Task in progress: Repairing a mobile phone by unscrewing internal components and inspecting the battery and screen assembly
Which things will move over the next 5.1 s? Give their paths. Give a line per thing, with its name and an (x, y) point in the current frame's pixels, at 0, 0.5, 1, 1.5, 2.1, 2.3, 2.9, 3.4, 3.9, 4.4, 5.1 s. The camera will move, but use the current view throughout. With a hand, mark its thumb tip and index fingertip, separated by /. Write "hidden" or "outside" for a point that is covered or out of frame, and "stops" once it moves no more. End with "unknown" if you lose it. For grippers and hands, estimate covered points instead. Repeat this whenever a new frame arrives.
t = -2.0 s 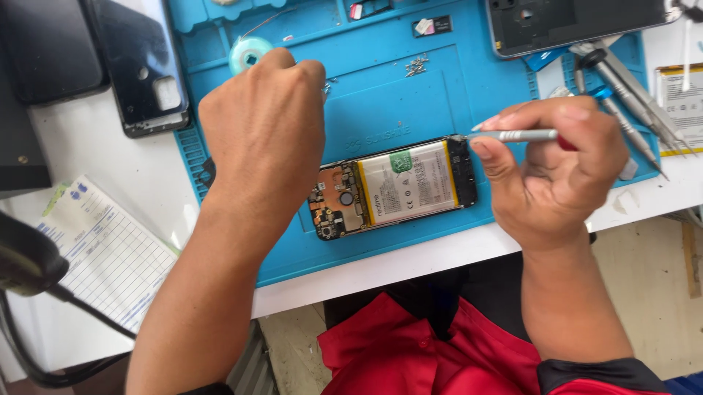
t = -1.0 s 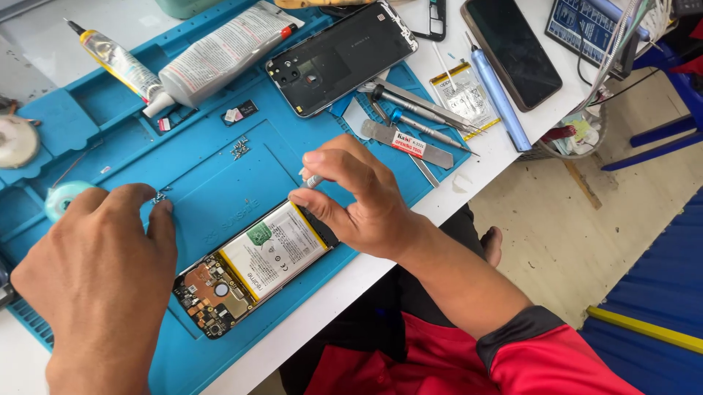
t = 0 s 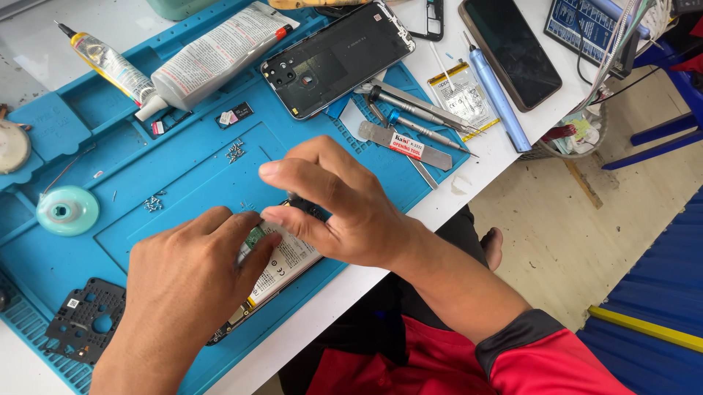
silver precision screwdriver with red cap: (292, 192) (288, 185) (291, 171) (287, 179) (293, 181) (296, 174) (296, 177) (304, 172) (296, 182) (307, 175) (307, 175)
left hand: (273, 234)/(248, 238) (270, 237)/(253, 229) (271, 235)/(255, 225) (274, 235)/(250, 236) (275, 235)/(249, 237) (274, 234)/(245, 243) (277, 234)/(248, 240) stops
right hand: (268, 215)/(271, 171) (261, 208)/(260, 160) (271, 188)/(268, 145) (267, 202)/(267, 155) (270, 201)/(277, 156) (282, 188)/(282, 152) (280, 191)/(279, 160) (281, 189)/(292, 148) (272, 200)/(283, 161) (284, 189)/(297, 148) (281, 199)/(304, 145)

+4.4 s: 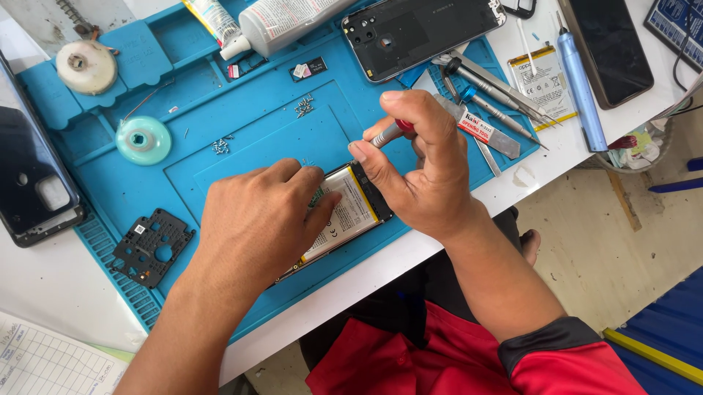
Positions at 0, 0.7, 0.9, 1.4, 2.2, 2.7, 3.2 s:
silver precision screwdriver with red cap: (387, 136) (388, 136) (379, 137) (352, 117) (373, 119) (377, 133) (374, 136)
left hand: (336, 194)/(306, 196) (337, 193)/(305, 194) (336, 194)/(304, 196) (335, 195)/(329, 172) (337, 196)/(340, 165) stops
right hand: (357, 149)/(386, 105) (353, 158)/(394, 103) (358, 151)/(373, 106) (345, 130)/(331, 79) (350, 138)/(362, 86) (350, 148)/(373, 102) (348, 150)/(371, 107)

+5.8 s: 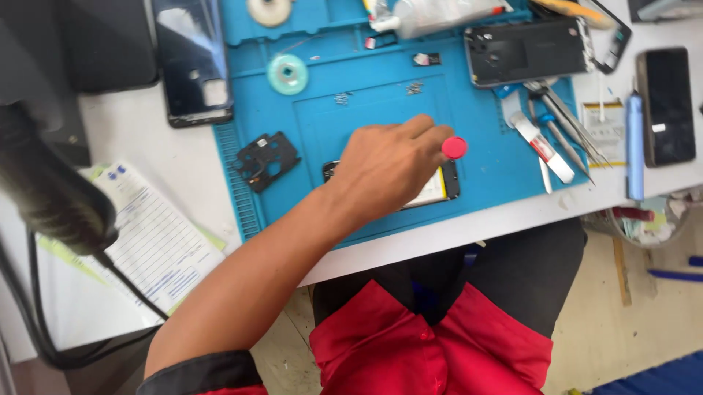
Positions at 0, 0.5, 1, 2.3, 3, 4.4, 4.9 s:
silver precision screwdriver with red cap: (450, 148) (439, 153) (438, 156) (430, 152) (428, 153) (435, 157) (438, 164)
replacement screen in clear plastic package with yellow arrow label: hidden hidden (597, 166) (516, 245) (539, 279) hidden hidden
left hand: (439, 149)/(443, 143) (449, 152)/(449, 146) (452, 153)/(454, 144) (450, 150)/(453, 140) (449, 151)/(453, 141) (451, 153)/(450, 143) (451, 163)/(452, 147)

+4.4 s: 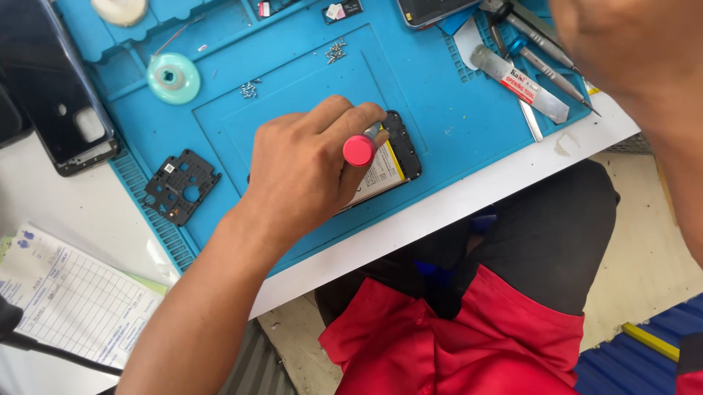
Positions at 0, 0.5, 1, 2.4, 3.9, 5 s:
silver precision screwdriver with red cap: (366, 140) (371, 148) (383, 153) (442, 60) (486, 147) (500, 116)
left hand: (382, 132)/(381, 118) (386, 144)/(384, 124) (378, 140)/(387, 125) (375, 134)/(374, 119) (274, 51)/(272, 44) (276, 88)/(272, 79)

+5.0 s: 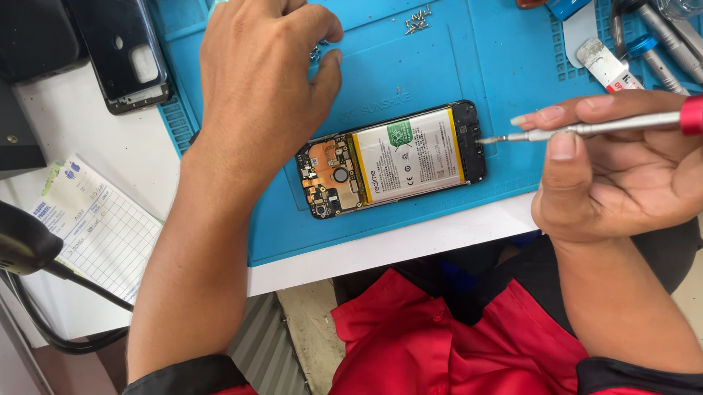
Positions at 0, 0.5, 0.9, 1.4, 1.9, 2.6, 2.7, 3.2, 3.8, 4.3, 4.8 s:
silver precision screwdriver with red cap: (593, 128) (592, 146) (584, 159) (554, 176) (550, 173) (557, 160) (556, 167) (551, 170) (555, 172) (552, 165) (532, 182)
left hand: (335, 52)/(332, 41) (426, 169)/(410, 105) (426, 169)/(408, 114) (422, 168)/(406, 117) stops
right hand: (579, 128)/(697, 106) (585, 146)/(690, 108) (559, 159)/(686, 116) (521, 182)/(582, 149) (516, 182)/(589, 142) (522, 167)/(592, 120) (523, 181)/(592, 128) (516, 189)/(591, 139) (512, 175)/(595, 145) (520, 170)/(612, 129) (505, 199)/(566, 165)

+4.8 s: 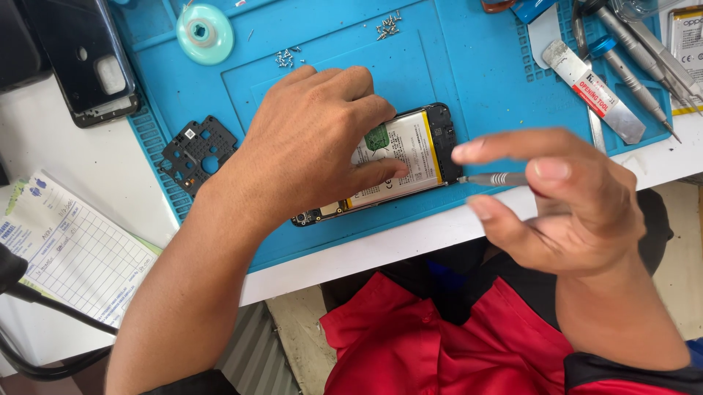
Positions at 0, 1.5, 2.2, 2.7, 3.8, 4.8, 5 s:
silver precision screwdriver with red cap: (507, 179) (521, 165) (524, 162) (533, 156) (545, 151) (505, 181) (504, 182)
left hand: (403, 168)/(383, 122) (400, 173)/(385, 122) (399, 174)/(385, 121) (403, 170)/(385, 121) (423, 162)/(399, 160) (291, 35)/(278, 49) (303, 56)/(287, 72)
right hand: (484, 196)/(537, 161) (476, 180)/(556, 138) (501, 180)/(564, 126) (498, 162)/(585, 114) (510, 152)/(626, 95) (469, 185)/(545, 167) (478, 184)/(537, 167)

